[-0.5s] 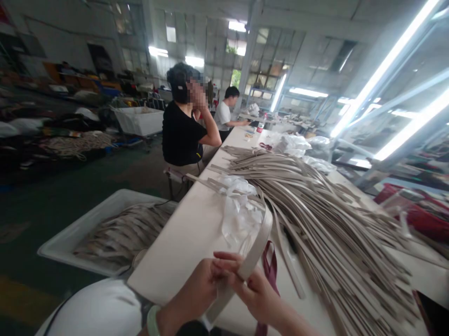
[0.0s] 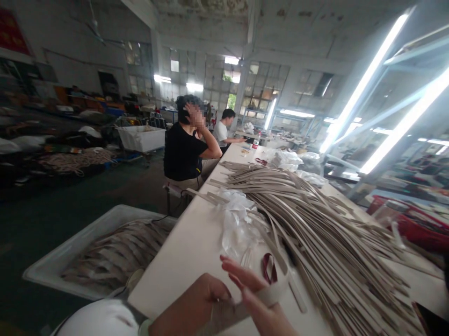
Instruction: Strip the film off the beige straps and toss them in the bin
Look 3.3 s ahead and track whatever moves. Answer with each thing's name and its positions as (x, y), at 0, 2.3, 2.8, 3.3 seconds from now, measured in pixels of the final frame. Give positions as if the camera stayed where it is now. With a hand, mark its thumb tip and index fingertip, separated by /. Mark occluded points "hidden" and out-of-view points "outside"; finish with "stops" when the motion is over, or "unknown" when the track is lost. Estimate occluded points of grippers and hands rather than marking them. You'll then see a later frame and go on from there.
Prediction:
beige strap: (281, 275) (236, 232) (222, 239) (187, 248)
left hand: (237, 307)/(237, 316) (219, 253)/(219, 261) (197, 239)/(200, 237) (180, 232)/(188, 240)

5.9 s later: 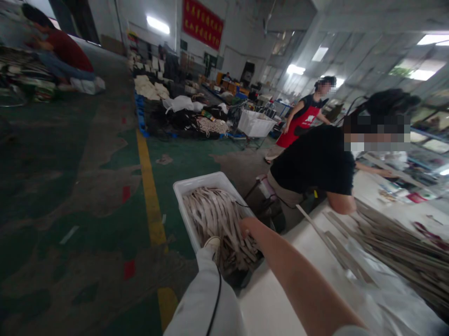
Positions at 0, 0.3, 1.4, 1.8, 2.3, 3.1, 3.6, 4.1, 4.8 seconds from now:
clear film strip: hidden hidden outside (315, 325) outside outside hidden hidden outside

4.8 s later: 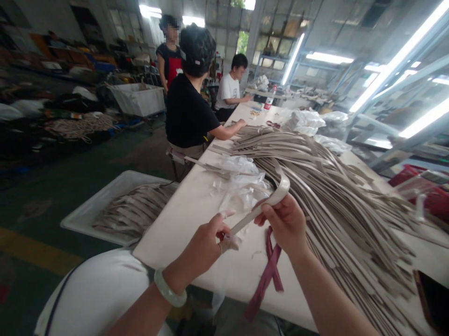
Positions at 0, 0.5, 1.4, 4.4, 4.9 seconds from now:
beige strap: (283, 185) (282, 186) (276, 195) (279, 224) (261, 227)
left hand: (237, 241)/(234, 214) (236, 242)/(233, 215) (236, 226)/(233, 221) unknown
right hand: (264, 205)/(267, 205) (261, 207)/(264, 208) (250, 219)/(255, 219) (256, 227)/(230, 227) (235, 233)/(219, 225)

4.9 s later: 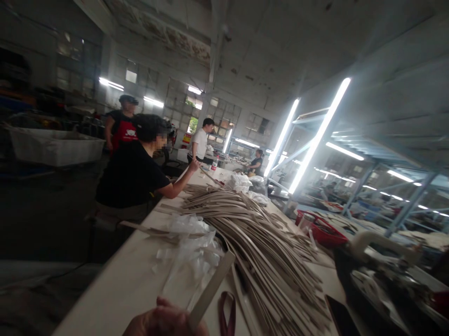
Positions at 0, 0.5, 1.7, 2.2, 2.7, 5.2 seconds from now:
beige strap: (210, 291) (192, 328) (151, 302) outside outside hidden
right hand: (186, 308)/(166, 308) (174, 327)/(156, 321) outside (133, 304)/outside unknown

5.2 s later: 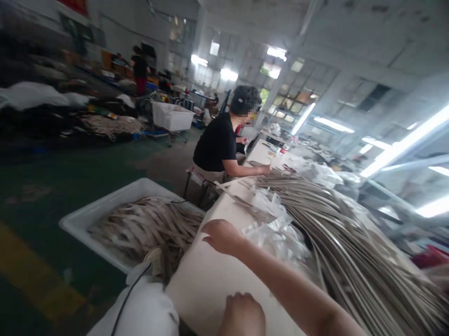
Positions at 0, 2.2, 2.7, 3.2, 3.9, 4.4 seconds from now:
clear film strip: hidden hidden hidden outside (290, 306) outside
right hand: (205, 240)/(206, 235) outside outside outside/(317, 325) (298, 318)/(291, 312) (297, 322)/(290, 324)

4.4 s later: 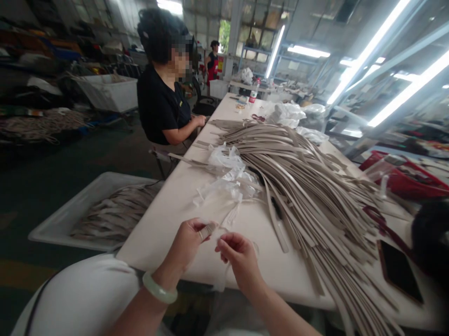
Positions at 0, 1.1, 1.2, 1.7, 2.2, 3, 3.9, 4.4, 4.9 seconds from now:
beige strap: (270, 207) (270, 207) (270, 207) (270, 207) (251, 200) (266, 196) (260, 207) (248, 213) (250, 225)
clear film strip: (221, 266) (221, 272) (208, 255) (201, 277) (202, 279) (203, 279) (205, 284) hidden hidden
left hand: (220, 226)/(217, 227) (212, 222)/(210, 231) (211, 221)/(207, 229) (230, 240)/(222, 241) (224, 236)/(221, 242) (228, 238)/(222, 240) (228, 245)/(225, 252) (230, 265)/(227, 269) (229, 265)/(223, 268)
right hand: (218, 240)/(219, 243) (222, 241)/(220, 255) (245, 232)/(249, 231) (269, 232)/(276, 232) (256, 230)/(260, 230) (244, 220)/(248, 219) (227, 245)/(242, 239) (229, 236)/(232, 244) (245, 219)/(227, 222)

